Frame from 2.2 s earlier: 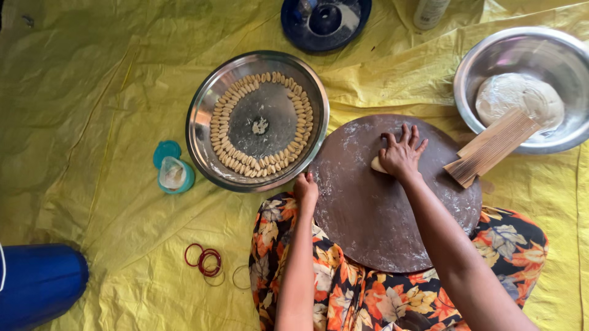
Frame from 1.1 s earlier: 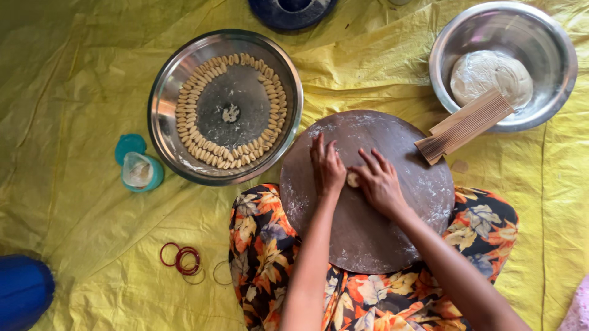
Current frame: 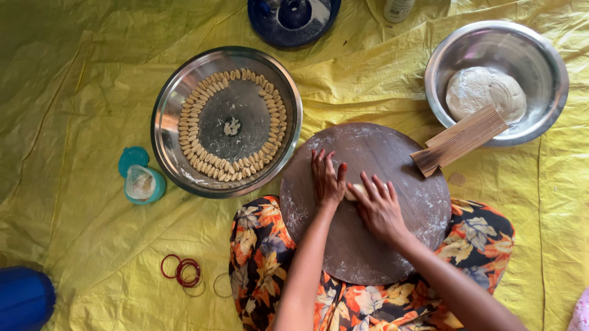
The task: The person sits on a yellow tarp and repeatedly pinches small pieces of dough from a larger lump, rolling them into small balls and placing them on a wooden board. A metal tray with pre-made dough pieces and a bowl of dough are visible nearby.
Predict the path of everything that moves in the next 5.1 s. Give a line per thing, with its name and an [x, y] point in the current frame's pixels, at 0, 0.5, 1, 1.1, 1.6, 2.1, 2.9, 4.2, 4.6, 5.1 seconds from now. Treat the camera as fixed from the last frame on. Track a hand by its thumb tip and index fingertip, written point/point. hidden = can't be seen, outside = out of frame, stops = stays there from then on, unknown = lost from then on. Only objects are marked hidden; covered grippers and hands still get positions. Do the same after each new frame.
hand-sized dough lump: [353, 192] [352, 158] [360, 182] [362, 184] [360, 185] [358, 185] [354, 183] [353, 185] stops
small dough piece: hidden hidden hidden hidden hidden hidden hidden [380, 177] [397, 166] [388, 172]
left hand: [345, 164]/[331, 153] [346, 165]/[332, 154] [339, 163]/[334, 151] [337, 165]/[336, 152] [376, 179]/[367, 165] [376, 182]/[365, 179] [370, 179]/[365, 175] [371, 181]/[368, 181] [368, 191]/[366, 194] [367, 180]/[367, 178]
right hand: [359, 205]/[351, 185] [353, 135]/[361, 118] [358, 188]/[353, 171] [362, 192]/[354, 171] [373, 187]/[371, 172] [375, 184]/[373, 177] [371, 186]/[370, 176] [377, 177]/[376, 176] [397, 165]/[393, 163] [393, 175]/[386, 161]

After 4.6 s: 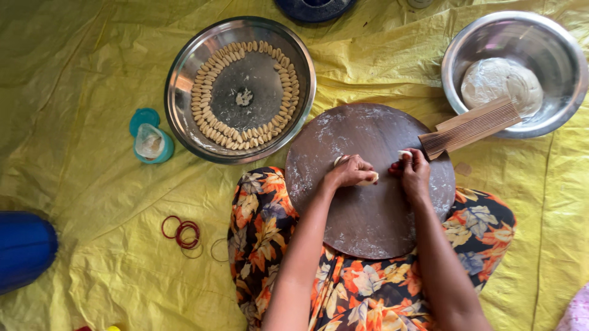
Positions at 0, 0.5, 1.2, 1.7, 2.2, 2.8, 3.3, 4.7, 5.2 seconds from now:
small dough piece: [405, 154] [395, 158] [397, 159] [389, 161] [394, 156] [381, 159] [392, 156] [399, 157] [399, 157]
left hand: [375, 175]/[372, 178] [374, 164]/[374, 164] [376, 160]/[374, 156] [383, 167]/[377, 162] [381, 183]/[378, 163] [381, 161]/[375, 159] [377, 159]/[378, 158] [370, 172]/[374, 153] [370, 161]/[371, 153]
right hand: [405, 152]/[401, 151] [401, 162]/[395, 147] [395, 161]/[391, 156] [387, 163]/[390, 157] [392, 157]/[397, 158] [386, 159]/[385, 155] [394, 157]/[394, 149] [370, 173]/[367, 164] [374, 177]/[370, 154]

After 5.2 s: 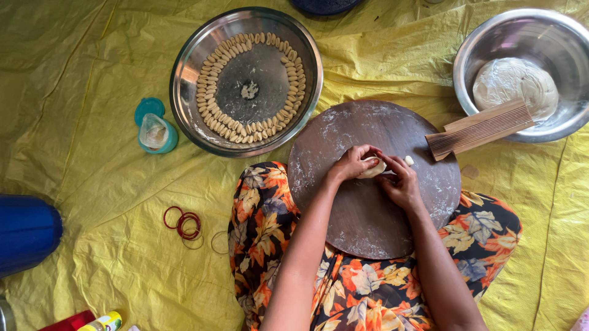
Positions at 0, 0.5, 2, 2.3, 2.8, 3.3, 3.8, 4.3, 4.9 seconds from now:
hand-sized dough lump: [368, 169] [366, 170] [366, 169] [366, 170] [368, 170] [368, 170] [364, 173] [357, 173] [357, 173]
small dough piece: hidden hidden [392, 164] [417, 155] [402, 160] [389, 163] [396, 161] [392, 161] [388, 158]
left hand: [379, 161]/[380, 153] [379, 166]/[379, 164] [380, 169]/[380, 165] [377, 174]/[382, 169] [377, 169]/[376, 157] [379, 171]/[380, 161] [385, 156]/[379, 164] [388, 160]/[393, 155] [389, 156]/[387, 152]
right hand: [383, 178]/[380, 154] [381, 171]/[381, 160] [390, 164]/[386, 162] [416, 153]/[410, 153] [392, 169]/[383, 159] [389, 163]/[387, 163] [394, 160]/[393, 156] [395, 162]/[406, 152] [397, 162]/[394, 155]

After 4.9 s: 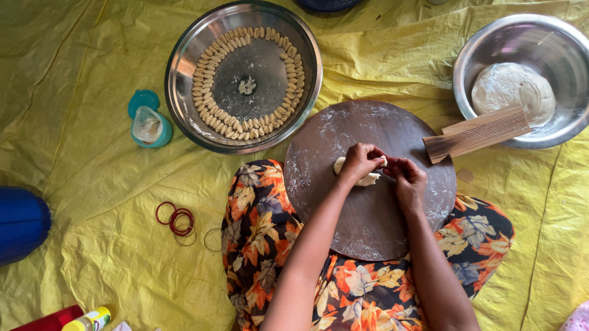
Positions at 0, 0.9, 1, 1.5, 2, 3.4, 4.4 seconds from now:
right hand: [393, 166]/[390, 159] [388, 165]/[389, 157] [393, 162]/[388, 156] [381, 170]/[385, 155] [385, 166]/[386, 161] [389, 167]/[387, 158] [381, 169]/[379, 161]

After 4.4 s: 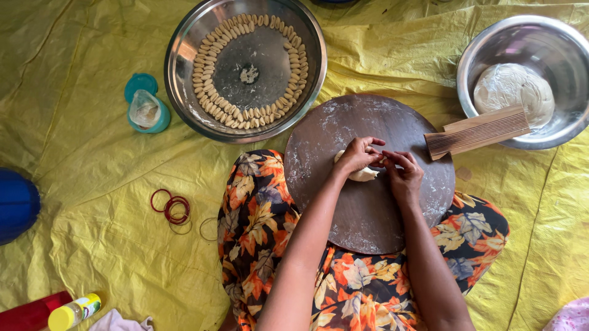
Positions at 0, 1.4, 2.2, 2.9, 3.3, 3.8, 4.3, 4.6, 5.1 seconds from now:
small dough piece: [383, 157] [405, 164] [410, 163] [410, 163] hidden hidden hidden hidden hidden
small dough piece: hidden hidden hidden hidden [384, 148] [398, 157] [394, 152] [393, 154] [393, 160]
left hand: [382, 155]/[385, 144] [382, 155]/[382, 144] [378, 145]/[381, 142] [384, 140]/[378, 146] [384, 152]/[382, 147] [389, 151]/[387, 153] [388, 156]/[389, 149] stops
right hand: [386, 160]/[385, 152] [412, 163]/[416, 157] [371, 170]/[373, 162] [381, 171]/[377, 171] [394, 159]/[395, 144] [390, 160]/[392, 155] [388, 163]/[400, 141] [384, 163]/[391, 148] [387, 160]/[389, 156]

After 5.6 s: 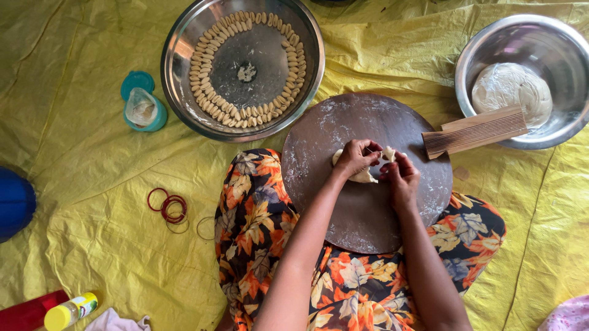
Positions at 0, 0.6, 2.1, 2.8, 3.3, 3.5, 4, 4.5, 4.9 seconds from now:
left hand: [379, 154]/[381, 151] [368, 165]/[372, 164] [389, 160]/[389, 155] [386, 158]/[388, 155] [387, 159]/[385, 156] [383, 154]/[382, 153] [380, 158]/[388, 154] [390, 164]/[388, 156] [386, 157]/[385, 152]

